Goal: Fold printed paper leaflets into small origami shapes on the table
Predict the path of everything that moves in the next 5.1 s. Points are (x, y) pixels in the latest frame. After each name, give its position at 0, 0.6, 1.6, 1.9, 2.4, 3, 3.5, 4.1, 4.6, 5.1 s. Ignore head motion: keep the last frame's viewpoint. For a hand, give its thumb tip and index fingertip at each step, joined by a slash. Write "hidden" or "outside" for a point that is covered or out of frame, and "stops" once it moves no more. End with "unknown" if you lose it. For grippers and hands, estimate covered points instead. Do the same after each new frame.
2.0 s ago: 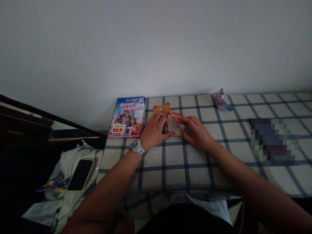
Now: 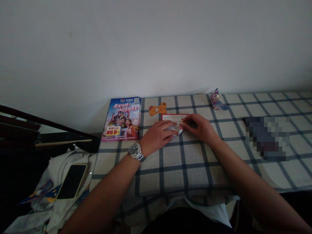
left hand: (173, 137)/(177, 134) (175, 140)/(181, 134) (174, 140)/(179, 133) (174, 139)/(180, 133) (173, 142)/(180, 135) (169, 136)/(175, 127) (173, 135)/(176, 118) (173, 136)/(176, 124) (170, 132)/(172, 130) (168, 138)/(177, 136)
right hand: (183, 126)/(185, 123) (180, 125)/(181, 123) (183, 134)/(177, 129) (183, 133)/(176, 128) (184, 137)/(176, 129) stops

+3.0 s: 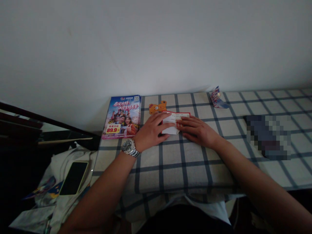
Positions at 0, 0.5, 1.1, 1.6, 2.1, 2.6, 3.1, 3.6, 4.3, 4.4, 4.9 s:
left hand: (169, 134)/(175, 125) (172, 133)/(176, 116) (173, 134)/(176, 122) (170, 130)/(171, 128) (167, 136)/(177, 134) (168, 136)/(176, 134) (171, 136)/(177, 134) (172, 137)/(178, 135) (173, 140)/(179, 136) stops

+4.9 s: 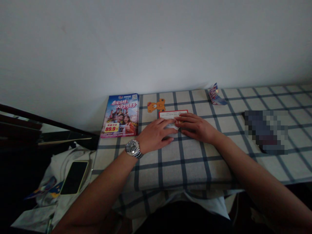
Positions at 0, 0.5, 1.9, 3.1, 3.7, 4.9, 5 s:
left hand: (173, 139)/(177, 133) (175, 143)/(179, 134) (176, 143)/(177, 134) (177, 143)/(178, 134) stops
right hand: (183, 132)/(175, 126) (182, 131)/(175, 127) (181, 128)/(181, 130) (190, 114)/(190, 115) (183, 123)/(181, 121) (187, 109)/(188, 111) (187, 110)/(188, 111)

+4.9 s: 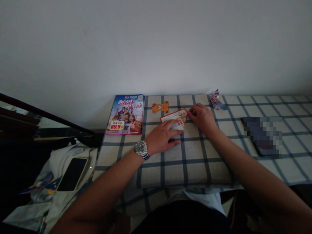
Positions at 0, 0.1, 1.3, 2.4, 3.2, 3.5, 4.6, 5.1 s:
left hand: (180, 142)/(183, 133) (180, 142)/(183, 133) (178, 140)/(181, 126) (178, 140)/(184, 133) (178, 140)/(184, 133) (177, 139)/(184, 131) (172, 136)/(177, 132) (174, 130)/(176, 127)
right hand: (189, 112)/(190, 114) (189, 113)/(190, 114) (187, 137)/(182, 134) (186, 120)/(186, 121) (188, 114)/(189, 114) (184, 125)/(181, 124) (182, 129)/(178, 125) (181, 131)/(175, 127)

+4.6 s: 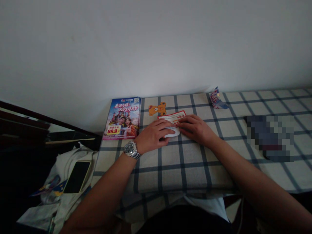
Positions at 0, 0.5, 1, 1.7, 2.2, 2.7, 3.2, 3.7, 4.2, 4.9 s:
left hand: (170, 138)/(176, 134) (172, 133)/(174, 129) (172, 129)/(171, 122) (172, 127)/(171, 124) (171, 126)/(171, 123) (171, 126)/(171, 123) (173, 133)/(173, 129) (176, 138)/(178, 130) (175, 137)/(179, 130) (173, 136)/(179, 129)
right hand: (180, 131)/(176, 127) (180, 133)/(174, 129) (179, 136)/(173, 132) (181, 141)/(176, 140) (181, 141)/(176, 139) (180, 141)/(174, 138) (183, 138)/(176, 135) (182, 132)/(177, 125) stops

